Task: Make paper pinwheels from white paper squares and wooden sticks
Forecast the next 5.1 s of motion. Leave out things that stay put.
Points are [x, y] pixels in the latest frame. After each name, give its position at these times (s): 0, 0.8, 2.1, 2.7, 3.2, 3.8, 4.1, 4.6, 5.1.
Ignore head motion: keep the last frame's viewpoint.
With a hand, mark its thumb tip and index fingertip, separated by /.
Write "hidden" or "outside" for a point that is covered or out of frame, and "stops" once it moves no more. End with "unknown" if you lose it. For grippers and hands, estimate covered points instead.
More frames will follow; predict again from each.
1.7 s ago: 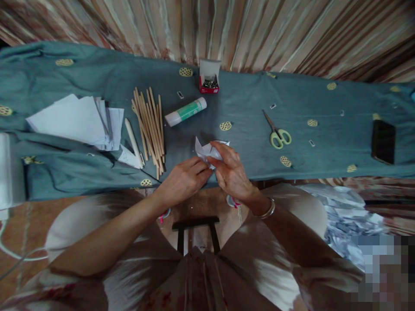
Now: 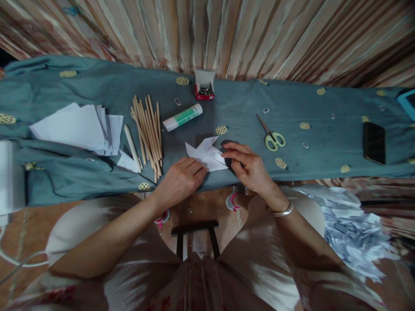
left hand: [205, 174]/[205, 173] [203, 179]/[205, 177] [209, 184]/[212, 181] stops
right hand: [234, 161]/[220, 158] [226, 176]/[218, 170] [215, 169]/[215, 169] [217, 175]/[214, 172] [216, 175]/[211, 172] [216, 175]/[208, 169] [216, 175]/[208, 169] [215, 172]/[204, 168] [219, 172]/[207, 165]

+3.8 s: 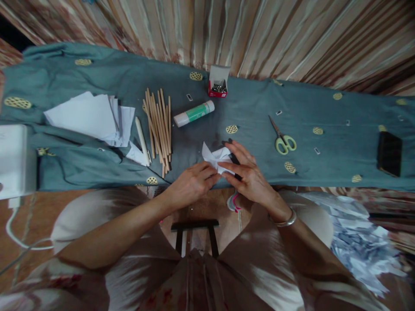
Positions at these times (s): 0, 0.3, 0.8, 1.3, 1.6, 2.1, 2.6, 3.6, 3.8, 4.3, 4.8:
white paper pinwheel: [217, 159] [216, 159] [215, 158] [216, 159] [215, 158] [219, 161] [214, 160] [228, 133] [231, 135] [240, 135] [228, 128]
left hand: [217, 182]/[218, 178] [216, 182]/[219, 178] [216, 180]/[218, 178] [216, 181]/[218, 179] [216, 180]/[218, 179] [214, 182]/[221, 178] [202, 160]/[194, 135] [242, 136]/[234, 135] [237, 136]/[229, 134] [245, 136]/[237, 135] [234, 128]/[225, 130]
right hand: [224, 173]/[216, 167] [224, 174]/[216, 167] [223, 171]/[212, 166] [227, 171]/[215, 164] [226, 171]/[213, 163] [229, 164]/[233, 138] [228, 156]/[233, 131] [247, 133]/[258, 115] [249, 133]/[253, 119] [250, 131]/[254, 119] [233, 126]/[237, 114]

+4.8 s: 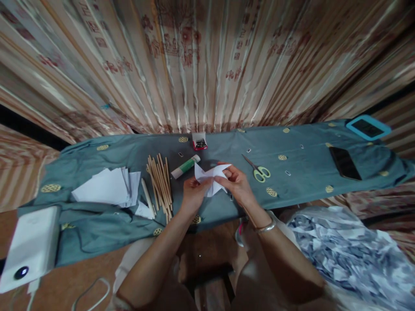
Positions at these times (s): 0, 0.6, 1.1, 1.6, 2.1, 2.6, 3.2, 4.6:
white paper pinwheel: [213, 178] [188, 164] [156, 156] [157, 155] [162, 157] [165, 158] [165, 159] [184, 165]
left hand: [216, 178]/[211, 178] [190, 164]/[186, 163] [162, 154]/[158, 160] [162, 154]/[160, 158] [168, 155]/[166, 160] [169, 157]/[169, 158] [170, 158]/[169, 157] [188, 164]/[184, 163]
right hand: [215, 178]/[217, 166] [207, 163]/[208, 162] [204, 144]/[201, 144] [201, 144]/[198, 146] [201, 145]/[199, 147] [202, 144]/[199, 147] [201, 144]/[198, 146] [213, 173]/[210, 173]

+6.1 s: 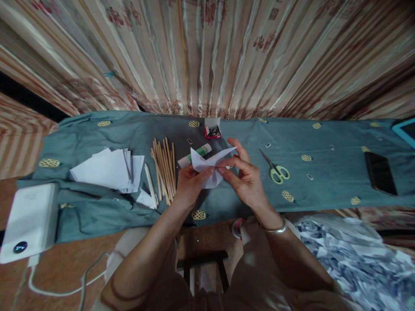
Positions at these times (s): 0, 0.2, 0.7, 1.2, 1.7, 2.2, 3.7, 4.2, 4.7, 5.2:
right hand: [219, 169]/[218, 169] [219, 169]/[217, 169] [219, 169]/[217, 170] [218, 169]/[217, 170] [218, 169]/[217, 170] [218, 169]/[219, 172] [221, 170]/[228, 146] [219, 168]/[227, 148] [218, 168]/[226, 150] [217, 169]/[223, 152]

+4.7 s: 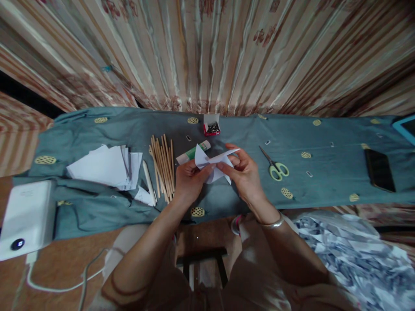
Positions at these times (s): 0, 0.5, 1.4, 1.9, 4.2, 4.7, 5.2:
white paper pinwheel: [215, 164] [215, 163] [230, 159] [233, 159] [234, 174] stops
left hand: [217, 165]/[214, 164] [217, 165]/[214, 163] [171, 154]/[172, 153] [173, 154]/[172, 153] unknown
right hand: [217, 165]/[224, 146] [216, 165]/[222, 148] [232, 158]/[237, 149] [236, 159]/[240, 150] [244, 176]/[254, 154] [245, 176]/[253, 153] [240, 172]/[246, 154]

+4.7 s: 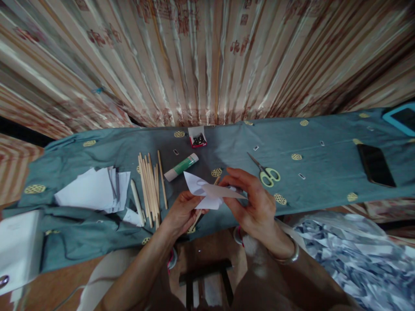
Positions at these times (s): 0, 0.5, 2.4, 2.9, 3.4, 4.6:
white paper pinwheel: [211, 192] [213, 190] [218, 225] [222, 237] [223, 234] [218, 160]
wooden stick: [202, 208] [201, 211] [214, 212] [213, 219] [214, 219] [205, 200]
left hand: [205, 198]/[206, 197] [209, 196]/[206, 200] [211, 219]/[211, 220] [207, 217]/[210, 220] [212, 217]/[211, 221] [213, 196]/[213, 195]
right hand: [225, 192]/[226, 171] [220, 189]/[225, 169] [227, 227]/[229, 199] [227, 241]/[230, 215] unknown

